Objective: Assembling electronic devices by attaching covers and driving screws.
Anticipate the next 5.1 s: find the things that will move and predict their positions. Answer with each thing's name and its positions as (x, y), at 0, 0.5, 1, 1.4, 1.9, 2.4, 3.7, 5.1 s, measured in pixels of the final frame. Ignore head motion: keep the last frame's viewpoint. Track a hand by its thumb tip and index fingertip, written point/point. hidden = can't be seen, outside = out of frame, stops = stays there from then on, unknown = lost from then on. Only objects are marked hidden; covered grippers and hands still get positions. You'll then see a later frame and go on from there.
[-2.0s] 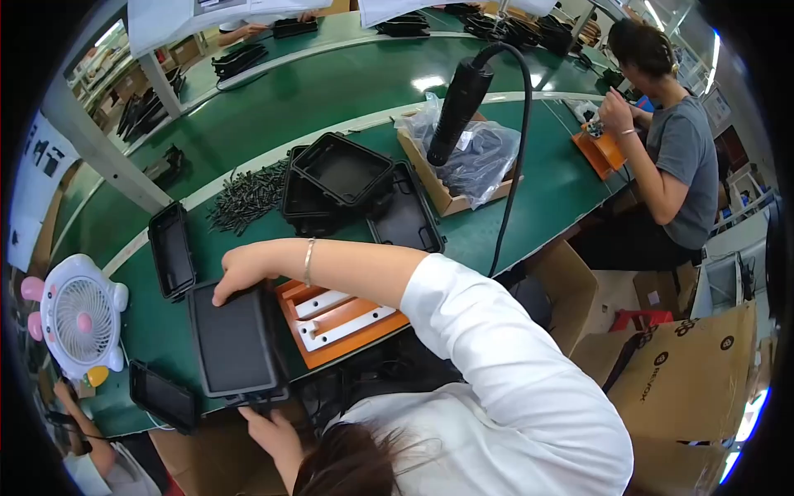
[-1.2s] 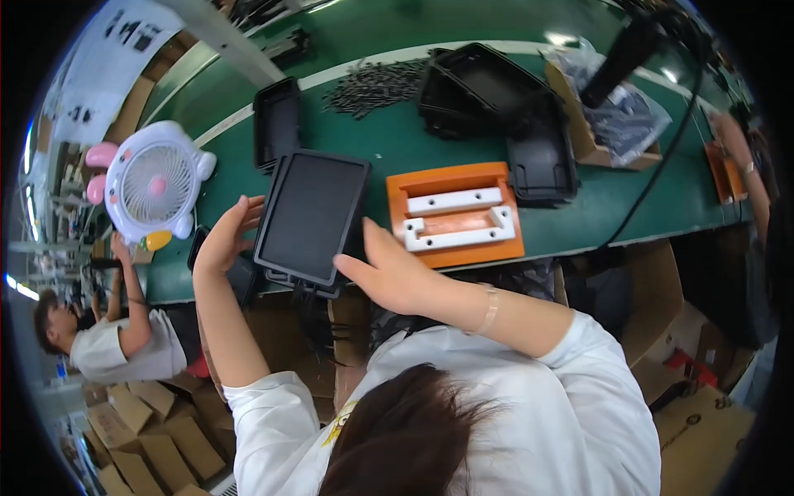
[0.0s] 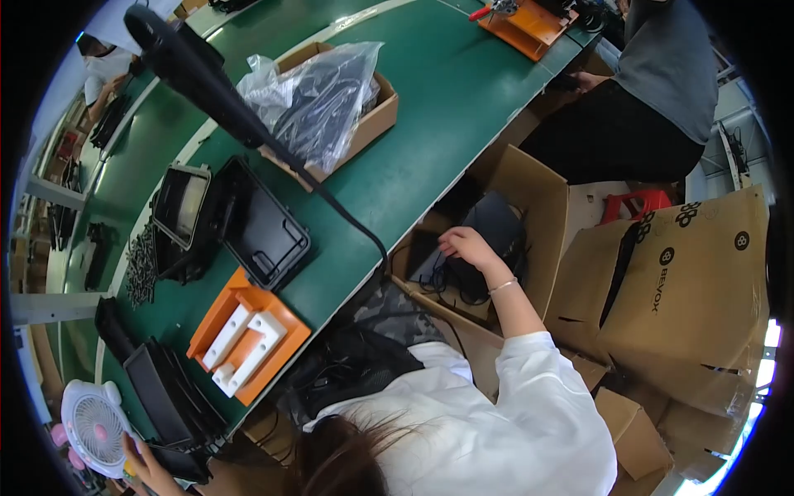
flat black panel with cable: hidden (471, 262) (552, 291) (409, 483) (192, 442) (155, 391) stops
flat black panel with cable: hidden hidden hidden hidden hidden hidden (480, 267) (430, 393)
left hand: (133, 441)/(120, 430) (138, 452)/(122, 438) (187, 466)/(168, 444) (322, 462)/(316, 464) outside (222, 465)/(229, 469) (345, 380)/(344, 364) (389, 412)/(391, 397)
right hand: (443, 246)/(439, 249) (453, 292)/(454, 276) (553, 251)/(567, 253) (401, 473)/(382, 436) (173, 347)/(165, 332) (160, 354)/(145, 334) (516, 278)/(517, 250) (404, 357)/(376, 346)

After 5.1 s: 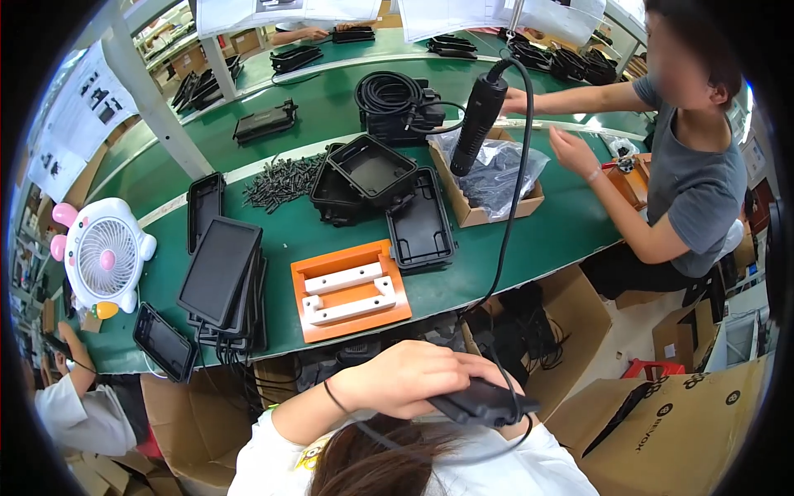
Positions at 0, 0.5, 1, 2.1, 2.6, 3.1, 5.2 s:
flat black panel with cable: (481, 402) (322, 295) (206, 265) stops
black case with green logo: (266, 123) (266, 123) (266, 123) (285, 122) (273, 91) (201, 133) (169, 264)
black device with coiled cable: (399, 107) (399, 107) (399, 107) (399, 107) (399, 107) (399, 107) (386, 63)
left hand: (442, 403)/(460, 386) (254, 347)/(270, 315) (187, 344)/(172, 317) (208, 427)/(220, 422) (124, 391)/(137, 389) (182, 166)/(195, 94) (141, 247)/(132, 210)
right hand: (470, 370)/(447, 357) (367, 270)/(377, 222) (221, 230)/(234, 196) (307, 119)/(315, 108) (307, 89)/(318, 75) (220, 110)/(217, 88) (405, 37)/(416, 22)

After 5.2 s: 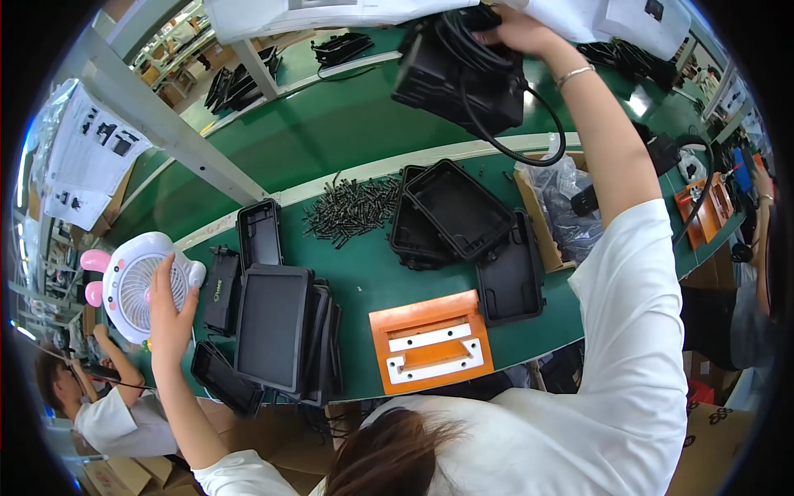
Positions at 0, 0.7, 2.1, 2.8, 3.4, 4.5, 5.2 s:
black device with coiled cable: (462, 72) (182, 363) (184, 382) (171, 386) (174, 361) (162, 376) (152, 382)
left hand: (190, 294)/(172, 256) (253, 472)/(204, 382) (171, 412)/(175, 406) (171, 430)/(168, 405) (182, 406)/(182, 402) (176, 368)/(156, 367) (196, 387)/(197, 385)
right hand: (475, 35)/(484, 15) (159, 262)/(165, 237) (318, 422)/(275, 390) (356, 405)/(325, 389) (296, 409)/(262, 393) (414, 365)/(382, 349) (455, 335)/(441, 319)

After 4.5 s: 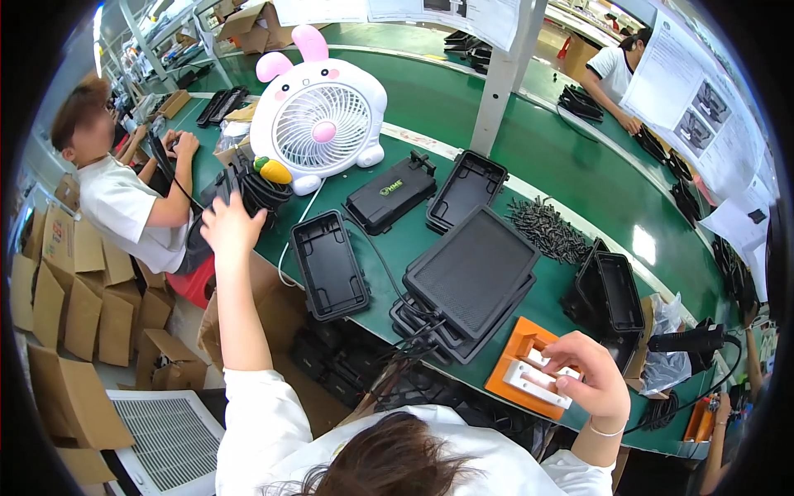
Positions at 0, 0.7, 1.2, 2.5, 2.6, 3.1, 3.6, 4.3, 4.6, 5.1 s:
flat black panel with cable: (473, 269) (473, 269) (473, 269) (590, 360) (585, 352) (570, 349) (570, 349) (570, 349) (570, 352) (563, 355)
open black case shell: (329, 265) (329, 265) (329, 265) (318, 262) (317, 261) (273, 251) (537, 347) (554, 404) (567, 384) (559, 391)
left hand: (257, 209)/(235, 190) (300, 248)/(300, 246) (412, 322)/(394, 310) (297, 257)/(278, 252) (292, 256)/(278, 253) (227, 254)/(224, 255) (478, 346)/(474, 335) (562, 356)/(568, 321) (567, 346)/(570, 339) (556, 275)/(568, 270)
right hand: (558, 380)/(551, 353) (570, 378)/(571, 360) (522, 381)/(523, 364) (611, 377)/(621, 360) (599, 371)/(611, 353) (608, 377)/(627, 374) (652, 448)/(675, 358) (574, 413)/(602, 401) (581, 391)/(606, 367) (587, 397)/(601, 374)

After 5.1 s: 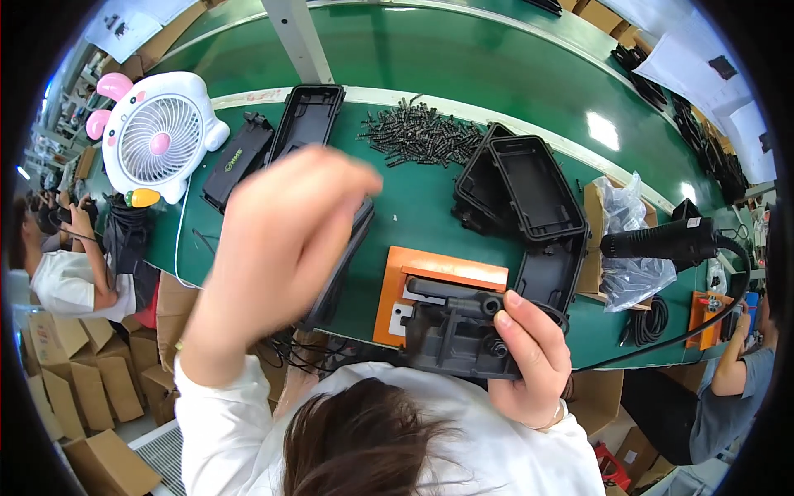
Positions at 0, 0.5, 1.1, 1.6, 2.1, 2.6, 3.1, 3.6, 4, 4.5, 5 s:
flat black panel with cable: (453, 290) (456, 303) (510, 314) (451, 285) (468, 280) (468, 285) (465, 287) (466, 283) (464, 290) (472, 287) (470, 273)
open black case shell: (462, 337) (454, 357) (459, 364) (461, 334) (459, 323) (472, 332) (474, 336) (480, 333) (479, 334) (474, 328) (468, 308)
black electric screwdriver: (658, 242) (658, 242) (658, 242) (658, 242) (658, 242) (697, 364) (659, 318) (630, 268) (637, 277) (680, 334) (696, 429)
small black screw: hidden hidden (500, 299) (485, 297) (485, 297) (485, 297) (487, 296) (489, 292) (488, 289) (486, 287) (494, 270)
left hand: (344, 203)/(369, 188) (383, 177)/(382, 163) (486, 296)/(510, 278) (463, 323)/(500, 270) (458, 294)/(479, 246) (471, 295)/(482, 246) (475, 296)/(484, 235) (480, 295)/(484, 234) (479, 293)/(488, 249) (467, 276)/(466, 252) (370, 289)/(378, 262)
right hand: (499, 343)/(496, 319) (486, 364)/(481, 337) (485, 362)/(484, 331) (489, 338)/(494, 305) (601, 300)/(636, 278) unknown

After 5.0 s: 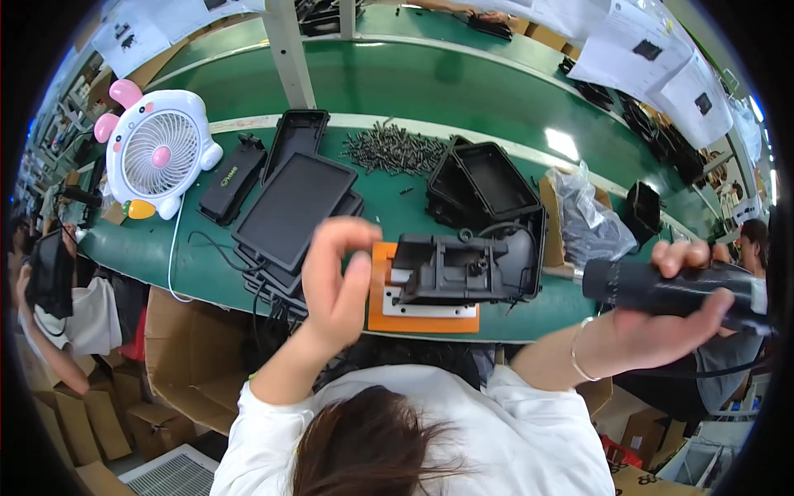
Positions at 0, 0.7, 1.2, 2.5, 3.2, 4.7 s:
flat black panel with cable: (295, 210) (295, 210) (295, 210) (295, 210) (295, 210) (473, 244)
flat black panel with cable: (447, 239) (437, 248) (431, 238) (306, 349) (429, 65) (420, 59)
open black case shell: (449, 269) (447, 277) (455, 274) (388, 446) (451, 56) (437, 56)
black electric screwdriver: (672, 293) (583, 183) stops
left hand: (365, 262)/(370, 239) (416, 305)/(423, 273) (414, 288)/(419, 266) (513, 374)/(535, 338) (253, 266)/(228, 248) (233, 212)/(207, 182)
right hand: (717, 291)/(712, 243) (469, 291)/(476, 263) (517, 253)/(523, 248) (389, 264)/(351, 274) (475, 92)/(460, 95) (553, 233)/(551, 219)

